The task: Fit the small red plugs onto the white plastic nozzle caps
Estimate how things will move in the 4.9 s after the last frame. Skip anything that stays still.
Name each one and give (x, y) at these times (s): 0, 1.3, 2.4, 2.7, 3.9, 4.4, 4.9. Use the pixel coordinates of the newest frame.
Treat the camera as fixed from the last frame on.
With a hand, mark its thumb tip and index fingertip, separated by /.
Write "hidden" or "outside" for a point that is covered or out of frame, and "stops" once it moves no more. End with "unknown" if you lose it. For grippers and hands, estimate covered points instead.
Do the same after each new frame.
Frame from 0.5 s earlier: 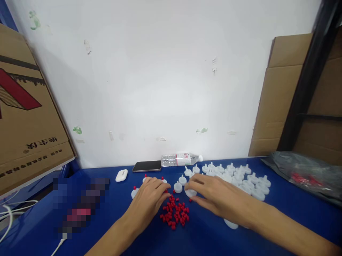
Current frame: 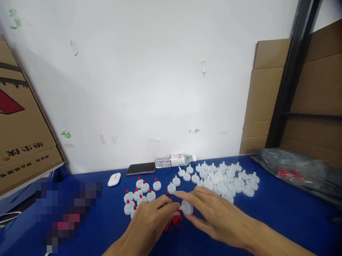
white plastic nozzle cap: (186, 208) (184, 223) (184, 230) (185, 231) hidden hidden hidden
white plastic nozzle cap: (209, 203) (209, 203) (209, 203) (209, 203) (209, 207) (202, 207) (196, 207)
small red plug: (179, 209) (172, 212) hidden hidden hidden hidden hidden
left hand: (176, 210)/(180, 209) (184, 223)/(189, 215) (189, 237)/(181, 224) (192, 240)/(184, 224) (155, 218)/(149, 229) (143, 216)/(145, 218) (149, 219)/(151, 220)
right hand: (190, 215)/(175, 195) (188, 227)/(181, 213) (186, 233)/(177, 223) (186, 234)/(178, 224) (199, 185)/(208, 195) (196, 200)/(201, 207) (193, 212)/(196, 206)

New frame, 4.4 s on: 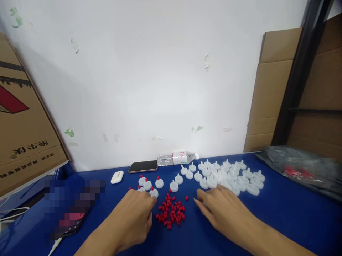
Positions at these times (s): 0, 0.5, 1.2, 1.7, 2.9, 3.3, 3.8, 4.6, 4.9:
white plastic nozzle cap: (206, 205) (200, 205) (197, 203) (195, 202) (190, 213) (188, 226) (190, 232) (190, 230) (191, 215)
small red plug: hidden hidden hidden hidden (187, 218) (188, 236) (190, 246) (189, 241) (187, 215)
left hand: (146, 213)/(148, 215) (152, 216)/(154, 217) (152, 217)/(154, 218) (158, 203)/(161, 207) (191, 223)/(184, 196) (197, 253)/(201, 213) outside/(202, 243) outside/(206, 238) (188, 217)/(185, 194)
right hand: (200, 198)/(204, 205) (196, 210)/(200, 204) (195, 207)/(198, 205) (194, 205)/(191, 202) (190, 219)/(183, 204) (188, 229)/(182, 217) (188, 236)/(183, 223) (189, 237)/(183, 221) (191, 221)/(185, 205)

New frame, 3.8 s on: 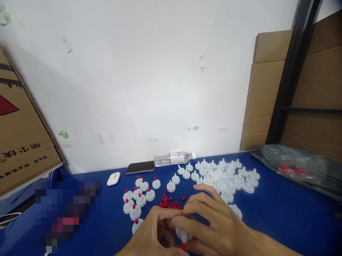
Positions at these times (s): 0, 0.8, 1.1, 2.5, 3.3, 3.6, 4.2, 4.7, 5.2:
white plastic nozzle cap: (184, 233) (184, 231) (186, 215) (148, 194) (148, 189) hidden hidden hidden (151, 190)
white plastic nozzle cap: hidden hidden hidden hidden hidden hidden (195, 189) (186, 204) (182, 207)
small red plug: (184, 247) (183, 242) (182, 215) hidden hidden hidden hidden hidden (150, 184)
small red plug: hidden hidden hidden hidden hidden hidden hidden (165, 193) (175, 205)
left hand: outside/(197, 243) outside/(201, 238) (182, 218)/(180, 195) (153, 188)/(154, 192) (154, 187)/(157, 192) (156, 201)/(156, 210) (153, 204)/(156, 210) (165, 192)/(166, 197) (176, 200)/(176, 206)
right hand: (182, 237)/(177, 224) (183, 238)/(178, 222) (185, 222)/(179, 206) (191, 208)/(180, 208) (191, 198)/(189, 183) (192, 196)/(194, 182) (190, 200)/(188, 188) (187, 209)/(182, 209) (186, 221)/(177, 219)

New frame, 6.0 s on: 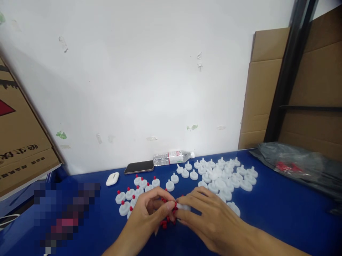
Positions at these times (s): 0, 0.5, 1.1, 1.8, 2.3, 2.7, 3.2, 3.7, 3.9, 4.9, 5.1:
white plastic nozzle cap: (183, 208) (186, 247) (180, 245) (186, 220) (156, 188) (149, 189) (146, 194) stops
white plastic nozzle cap: (203, 185) (203, 185) (203, 185) (203, 185) (203, 185) (203, 185) (201, 186) (196, 187) stops
small red plug: (176, 207) (177, 243) (177, 250) (180, 217) (153, 183) (146, 186) hidden hidden hidden hidden hidden
left hand: (176, 200)/(175, 205) (177, 245)/(192, 230) outside/(187, 227) (179, 217)/(182, 219) (154, 182)/(154, 186) (147, 185)/(150, 188) (147, 187)/(150, 190) (163, 200)/(171, 194) (164, 206)/(174, 195) (152, 196)/(161, 196) (153, 198)/(159, 200)
right hand: (185, 215)/(177, 215) (181, 251)/(178, 252) outside (186, 226)/(181, 228) (191, 215)/(176, 206) (189, 218)/(178, 212) (198, 183)/(197, 183) (195, 194)/(196, 194) (195, 195)/(196, 193) (195, 197)/(198, 196) (196, 198)/(198, 197)

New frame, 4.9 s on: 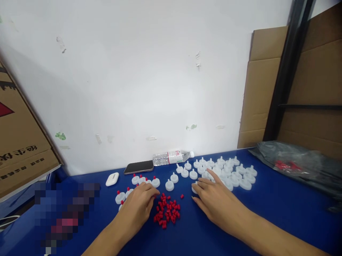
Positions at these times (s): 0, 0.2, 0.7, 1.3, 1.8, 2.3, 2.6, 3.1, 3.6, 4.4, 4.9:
white plastic nozzle cap: (195, 188) (195, 189) (193, 188) (194, 189) (188, 189) (182, 205) (182, 207) (182, 202) (181, 217) (180, 209) (172, 197)
small red plug: hidden hidden hidden hidden (159, 190) (174, 205) (175, 208) (174, 204) (171, 221) (179, 215) (167, 192)
left hand: (151, 196)/(160, 196) (152, 198)/(158, 199) (153, 198)/(155, 202) (156, 193)/(157, 197) (157, 190)/(163, 190) (172, 207)/(179, 207) (174, 208)/(180, 210) (176, 204)/(178, 205) (173, 230)/(183, 194) (182, 219)/(179, 198) (166, 195)/(170, 197)
right hand: (194, 196)/(196, 195) (195, 197)/(196, 196) (195, 195)/(191, 190) (199, 191)/(193, 193) (201, 193)/(185, 192) (188, 205)/(179, 210) (187, 209)/(180, 214) (195, 208)/(181, 208) (192, 221)/(190, 234) (191, 213)/(193, 227) (186, 207)/(190, 212)

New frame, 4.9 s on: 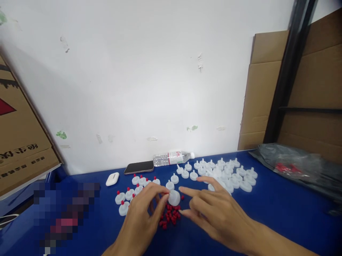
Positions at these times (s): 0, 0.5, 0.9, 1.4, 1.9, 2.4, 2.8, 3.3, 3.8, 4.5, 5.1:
white plastic nozzle cap: (174, 198) (149, 194) (149, 191) stops
white plastic nozzle cap: hidden hidden hidden hidden hidden hidden hidden (196, 199) (189, 203) (187, 209) (181, 220)
small red plug: (168, 193) (162, 190) (157, 188) (151, 186) stops
small red plug: hidden hidden hidden hidden hidden hidden hidden hidden (164, 197) (177, 205) hidden
left hand: (167, 196)/(171, 198) (151, 186)/(157, 186) (155, 190)/(160, 189) (155, 199)/(159, 205) (155, 203)/(156, 208) (154, 204)/(153, 209) (150, 209)/(149, 209) (146, 212)/(146, 211) (159, 198)/(165, 198) (174, 214)/(187, 211) (183, 245)/(183, 203)
right hand: (188, 208)/(191, 214) (194, 189)/(189, 195) (200, 183)/(197, 179) (203, 183)/(204, 184) (200, 193)/(205, 199) (194, 208)/(197, 207) (195, 212)/(188, 200) (201, 207)/(184, 196) (195, 207)/(179, 194) (193, 212)/(177, 203) (188, 234)/(175, 227)

